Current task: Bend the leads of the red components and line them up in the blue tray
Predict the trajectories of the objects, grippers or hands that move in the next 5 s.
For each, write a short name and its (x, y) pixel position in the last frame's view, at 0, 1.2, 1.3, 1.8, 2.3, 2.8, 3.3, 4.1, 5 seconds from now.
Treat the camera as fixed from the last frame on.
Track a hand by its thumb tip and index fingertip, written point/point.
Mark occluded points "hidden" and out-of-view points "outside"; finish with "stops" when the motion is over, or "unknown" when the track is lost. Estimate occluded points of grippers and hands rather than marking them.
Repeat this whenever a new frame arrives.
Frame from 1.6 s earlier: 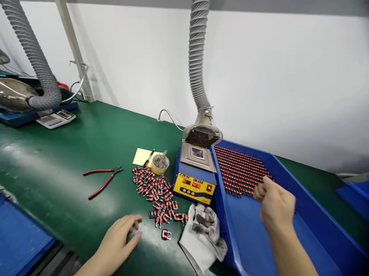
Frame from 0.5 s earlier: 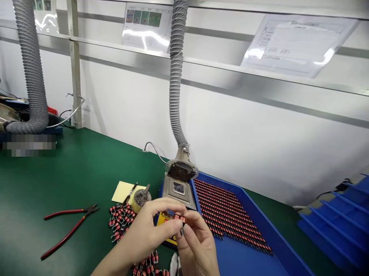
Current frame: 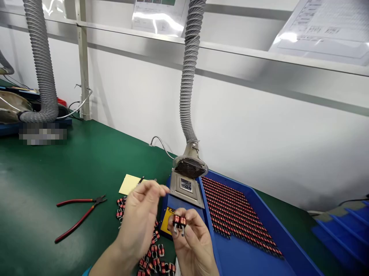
red coil component with metal leads: (180, 222) (190, 237) (192, 242) (186, 238) (185, 230) (175, 226) (173, 223) (176, 232) (175, 234)
left hand: (163, 186)/(164, 192) (198, 253)/(201, 209) (196, 262)/(203, 214) (191, 260)/(197, 211) (192, 242)/(201, 218) (194, 227)/(190, 240) (193, 224)/(191, 236) (190, 228)/(194, 240) (189, 229)/(194, 239)
right hand: (186, 224)/(187, 220) (207, 232)/(193, 225) (205, 233)/(195, 238) (200, 233)/(191, 232) (200, 227)/(196, 238) (193, 227)/(195, 231) (194, 227)/(195, 232) (200, 234)/(192, 234) (197, 237)/(197, 231)

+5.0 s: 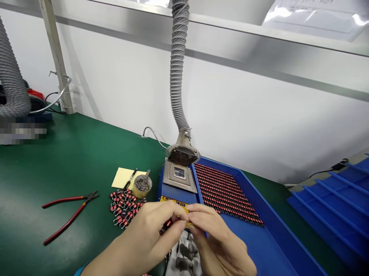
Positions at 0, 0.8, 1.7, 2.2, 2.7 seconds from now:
red coil component with metal leads: (167, 225) hidden (170, 228) (168, 224) (172, 209)
left hand: (182, 218)/(186, 228) (184, 220)/(188, 232) (184, 219)/(187, 231) (187, 222)/(187, 235) (185, 218)/(189, 198)
right hand: (190, 224)/(189, 220) (203, 218)/(194, 241) (192, 222)/(188, 225) (192, 229)/(193, 226) (204, 213)/(202, 223)

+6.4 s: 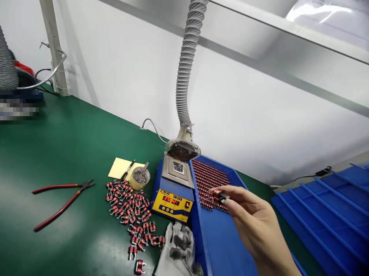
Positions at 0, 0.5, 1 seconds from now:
red coil component with metal leads: (220, 196) (229, 210) (218, 211)
right hand: (223, 197)/(220, 188) (231, 201)/(229, 201) (218, 204)/(216, 204)

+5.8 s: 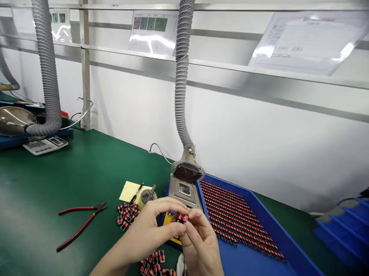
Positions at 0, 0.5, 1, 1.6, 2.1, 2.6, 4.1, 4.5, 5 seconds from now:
red coil component with metal leads: (182, 219) (168, 219) (176, 218) (173, 222) (174, 227) (173, 225) (165, 218) (162, 215) (162, 217)
left hand: (184, 224)/(190, 216) (161, 188)/(161, 197) (186, 226)/(187, 201) (181, 240)/(183, 202) (184, 247)/(189, 210) (182, 234)/(188, 208) (179, 217)/(180, 227) (177, 212)/(178, 222) (177, 214)/(178, 224)
right hand: (185, 220)/(186, 219) (174, 219)/(176, 217) (195, 220)/(189, 216) (191, 218)/(185, 221) (205, 212)/(201, 220) (184, 216)/(181, 227) (181, 217)/(181, 222) (182, 218)/(184, 214) (182, 230)/(177, 225)

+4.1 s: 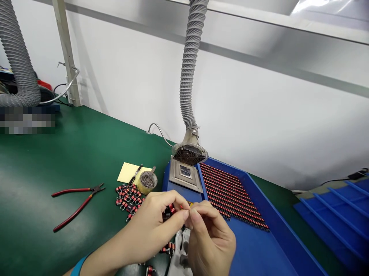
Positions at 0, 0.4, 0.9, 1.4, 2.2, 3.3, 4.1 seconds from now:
red coil component with metal leads: (171, 209) (168, 207) (167, 208) hidden hidden (172, 221) hidden
left hand: (188, 209)/(190, 221) (186, 203)/(187, 215) (186, 206)/(187, 217) (186, 214)/(190, 226) (191, 219)/(194, 230) (187, 213)/(192, 225) (189, 217)/(193, 228)
right hand: (190, 208)/(191, 214) (191, 210)/(195, 207) (191, 222)/(187, 221) (207, 216)/(200, 223) (200, 218)/(195, 233) (194, 221)/(196, 217) (198, 220)/(193, 224)

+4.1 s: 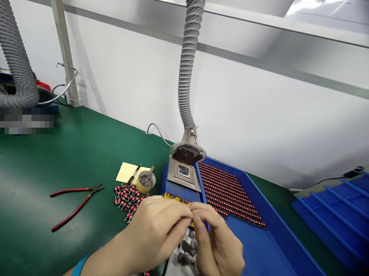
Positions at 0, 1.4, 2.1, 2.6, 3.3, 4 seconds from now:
red coil component with metal leads: hidden (169, 217) (173, 205) (168, 205) (173, 204) (173, 204)
left hand: (185, 213)/(189, 224) (188, 215)/(189, 225) (180, 192)/(179, 194) (165, 178)/(163, 171) (170, 188)/(170, 177) (170, 186)/(170, 184)
right hand: (194, 216)/(189, 220) (224, 214)/(220, 223) (177, 205)/(179, 201) (175, 205)/(175, 204) (178, 207)/(179, 205) (179, 207)/(180, 204)

